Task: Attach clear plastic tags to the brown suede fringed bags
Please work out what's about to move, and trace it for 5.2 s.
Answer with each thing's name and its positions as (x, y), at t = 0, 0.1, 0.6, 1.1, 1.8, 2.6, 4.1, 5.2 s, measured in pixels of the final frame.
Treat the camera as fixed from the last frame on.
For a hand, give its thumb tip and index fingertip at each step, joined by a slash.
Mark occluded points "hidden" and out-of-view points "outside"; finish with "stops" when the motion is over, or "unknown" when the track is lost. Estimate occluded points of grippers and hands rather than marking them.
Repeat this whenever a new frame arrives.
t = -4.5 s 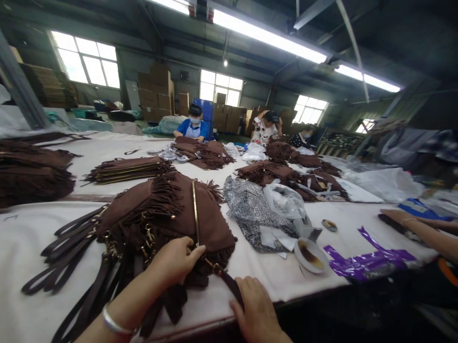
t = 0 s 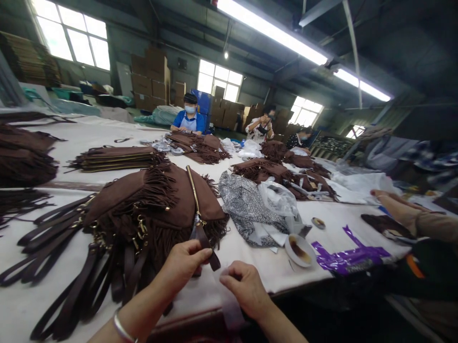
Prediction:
brown suede fringed bag: (208, 203) (208, 203) (208, 203) (208, 203) (209, 203) (216, 212) (212, 211) (211, 211)
clear plastic sleeve: (230, 301) (231, 304) (233, 305) (230, 303) (233, 300) (236, 287) (219, 282) (217, 284)
left hand: (213, 249)/(211, 254) (212, 251)/(211, 255) (213, 248)/(208, 257) (216, 249)/(214, 255) (218, 256)/(212, 263) (225, 246)/(223, 254) (214, 250)/(212, 249) (204, 246)/(205, 251)
right hand: (223, 279)/(225, 284) (223, 280)/(224, 285) (226, 283)/(232, 286) (224, 282)/(227, 285) (219, 264)/(221, 273) (229, 252)/(229, 267) (215, 247)/(212, 234) (209, 241)/(209, 245)

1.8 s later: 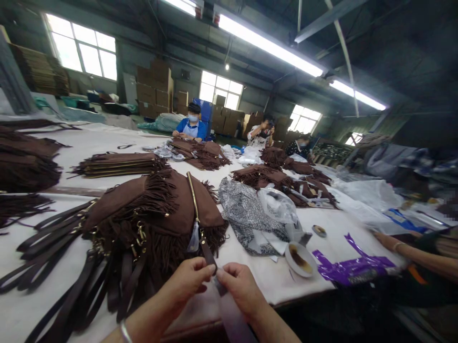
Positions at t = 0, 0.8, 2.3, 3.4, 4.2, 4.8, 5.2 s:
brown suede fringed bag: (208, 210) (215, 218) (211, 218) stops
clear plastic sleeve: (230, 312) (234, 298) (217, 292) (215, 295) (220, 296) (215, 288) (208, 294)
left hand: (216, 264)/(210, 272) (223, 254)/(221, 262) (212, 258)/(210, 257) (203, 254)/(203, 260) (208, 248)/(207, 256) (200, 246)/(200, 254) (206, 265)/(206, 269)
right hand: (217, 272)/(219, 282) (227, 260)/(228, 276) (213, 255)/(211, 242) (208, 248)/(207, 252) (212, 265)/(211, 279) (204, 268)/(209, 277) (201, 263)/(203, 274)

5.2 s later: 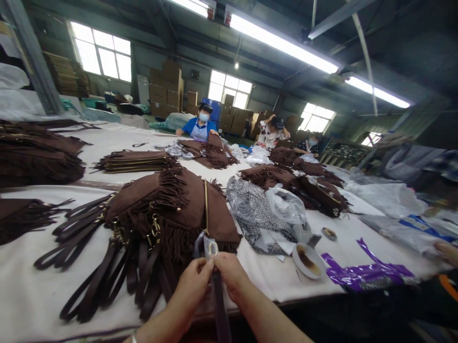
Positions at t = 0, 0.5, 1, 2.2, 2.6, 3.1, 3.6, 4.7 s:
clear plastic sleeve: (217, 284) (194, 293) (201, 302) (213, 289) (200, 283) (198, 294) (203, 275) (198, 301)
right hand: (211, 255)/(212, 266) (207, 237)/(205, 245) (212, 278)/(209, 285) (210, 268)/(207, 281) (216, 244)/(215, 257) (207, 243)/(210, 250) unknown

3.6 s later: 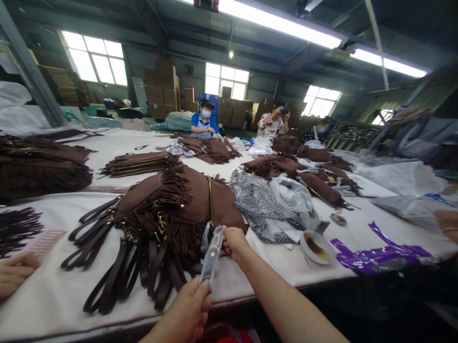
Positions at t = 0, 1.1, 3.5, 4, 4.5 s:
brown suede fringed bag: (226, 206) (229, 210) hidden hidden (226, 215)
clear plastic sleeve: (210, 267) (207, 291) hidden hidden (214, 260)
small piece of clear tape: hidden hidden (329, 227) (326, 232) (214, 256)
left hand: (212, 277)/(208, 291) (221, 253)/(218, 267) unknown

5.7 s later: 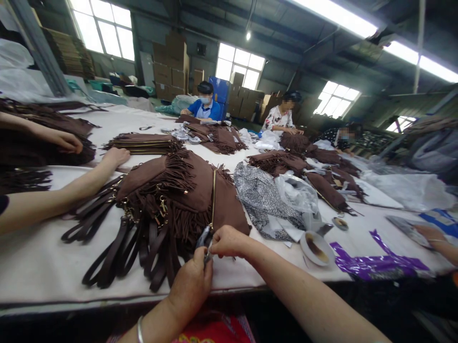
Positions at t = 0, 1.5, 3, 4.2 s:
clear plastic sleeve: (208, 253) (208, 258) (217, 250) (216, 244)
left hand: (208, 260)/(209, 253) (214, 257)/(214, 269) (219, 259)/(218, 271) (223, 249)/(220, 262)
right hand: (213, 252)/(214, 256) (213, 259)/(213, 252) (227, 239)/(214, 243) (229, 239)/(217, 249)

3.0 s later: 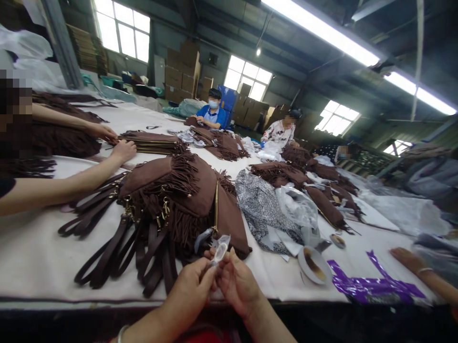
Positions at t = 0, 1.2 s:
left hand: (219, 267)/(217, 280) (223, 256)/(219, 270)

